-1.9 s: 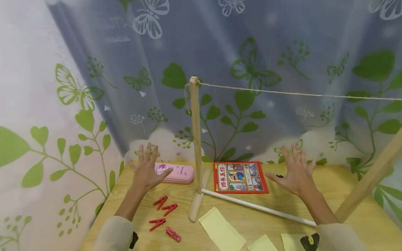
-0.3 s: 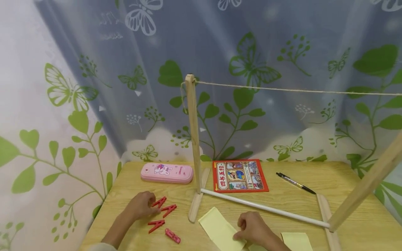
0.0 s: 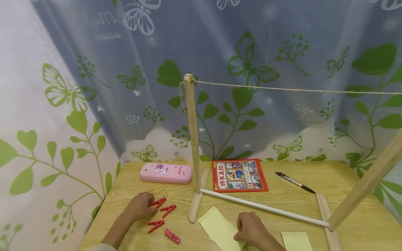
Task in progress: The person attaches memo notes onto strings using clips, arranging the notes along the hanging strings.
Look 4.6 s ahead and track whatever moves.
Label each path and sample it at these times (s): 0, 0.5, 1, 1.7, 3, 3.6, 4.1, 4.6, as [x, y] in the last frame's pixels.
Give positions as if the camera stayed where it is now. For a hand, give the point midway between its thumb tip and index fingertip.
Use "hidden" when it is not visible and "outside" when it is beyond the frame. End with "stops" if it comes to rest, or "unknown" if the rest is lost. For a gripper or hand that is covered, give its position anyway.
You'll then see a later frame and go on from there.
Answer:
red clothespin: [159, 202] [157, 200] [160, 185] [167, 137] [207, 75] [206, 85] stops
yellow memo note: [227, 238] [227, 237] [233, 224] [235, 174] [212, 106] stops
left hand: [158, 205] [156, 199] [163, 181] [169, 134] [207, 67] [207, 78] stops
right hand: [235, 229] [236, 230] [239, 220] [239, 181] [217, 116] stops

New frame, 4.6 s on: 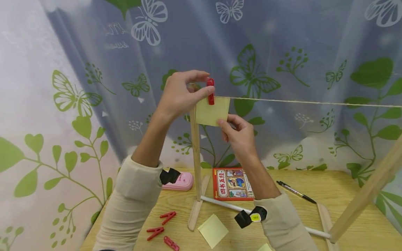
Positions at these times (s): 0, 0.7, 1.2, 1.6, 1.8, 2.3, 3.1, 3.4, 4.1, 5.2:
red clothespin: [168, 217] [168, 217] [168, 217] [168, 217] [168, 217] [170, 215] [169, 204] [171, 199] [188, 164] [240, 92]
yellow memo note: [213, 231] [213, 231] [213, 231] [213, 231] [214, 230] [213, 229] [213, 225] [217, 221] [238, 191] [249, 130]
left hand: [212, 85] [167, 127] [168, 179] [169, 198] [169, 208] [170, 214] [171, 202] [172, 194] [187, 159] [242, 89]
right hand: [218, 120] [235, 166] [233, 205] [224, 215] [222, 218] [218, 220] [218, 218] [221, 213] [243, 195] [247, 140]

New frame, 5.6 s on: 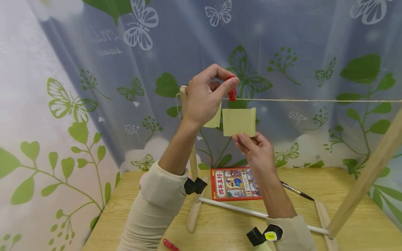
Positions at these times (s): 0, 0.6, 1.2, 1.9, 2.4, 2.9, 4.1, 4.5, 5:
red clothespin: [232, 90] [233, 95] [235, 99] stops
left hand: [235, 83] [237, 87] [239, 92] [237, 88] [217, 96] [185, 141] [156, 225] [154, 231] [153, 230]
right hand: [239, 133] [239, 128] [239, 126] [239, 126] [239, 129] [242, 148] [254, 232] [255, 239] [256, 240]

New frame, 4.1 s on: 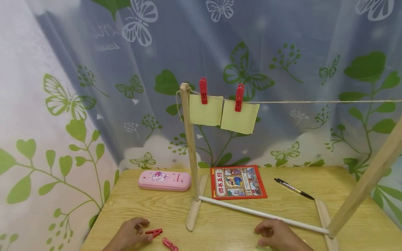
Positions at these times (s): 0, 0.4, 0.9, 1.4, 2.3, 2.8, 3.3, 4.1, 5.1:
red clothespin: [154, 233] [153, 234] [150, 232] [150, 230] [175, 197] [204, 168] [237, 132] [273, 97] [278, 102]
yellow memo note: hidden hidden hidden [251, 247] [252, 218] [258, 186] [270, 154] [278, 128] [276, 124]
left hand: [155, 224] [154, 230] [152, 229] [151, 226] [172, 191] [204, 162] [238, 126] [274, 92] [280, 96]
right hand: [254, 232] [255, 239] [256, 239] [256, 239] [259, 207] [265, 182] [273, 158] [280, 135] [278, 131]

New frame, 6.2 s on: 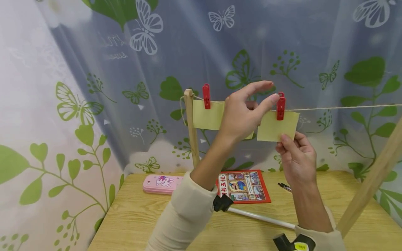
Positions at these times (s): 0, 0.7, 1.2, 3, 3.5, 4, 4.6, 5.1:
red clothespin: [173, 247] [173, 247] [173, 247] [174, 243] [178, 230] [195, 214] [241, 171] [283, 141]
yellow memo note: [296, 250] [296, 250] [296, 250] hidden hidden [294, 231] [293, 190] [313, 158]
left hand: [271, 93] [205, 129] [196, 180] [175, 235] [180, 222] [201, 202] [244, 170] [284, 145]
right hand: [280, 133] [283, 148] [277, 182] unknown

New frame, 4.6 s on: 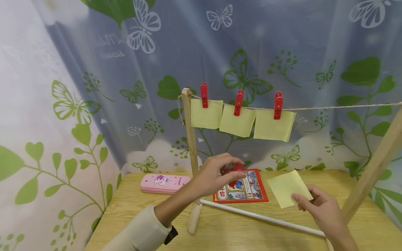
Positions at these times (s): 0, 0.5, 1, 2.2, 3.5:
red clothespin: [239, 169] [280, 140] [306, 116] [318, 107] [319, 107]
yellow memo note: [290, 189] [309, 157] [315, 140] [320, 131] [317, 129]
left hand: [242, 169] [281, 144] [308, 113] [318, 101] [313, 98]
right hand: [289, 190] [307, 164] [312, 148] [315, 139] [317, 139]

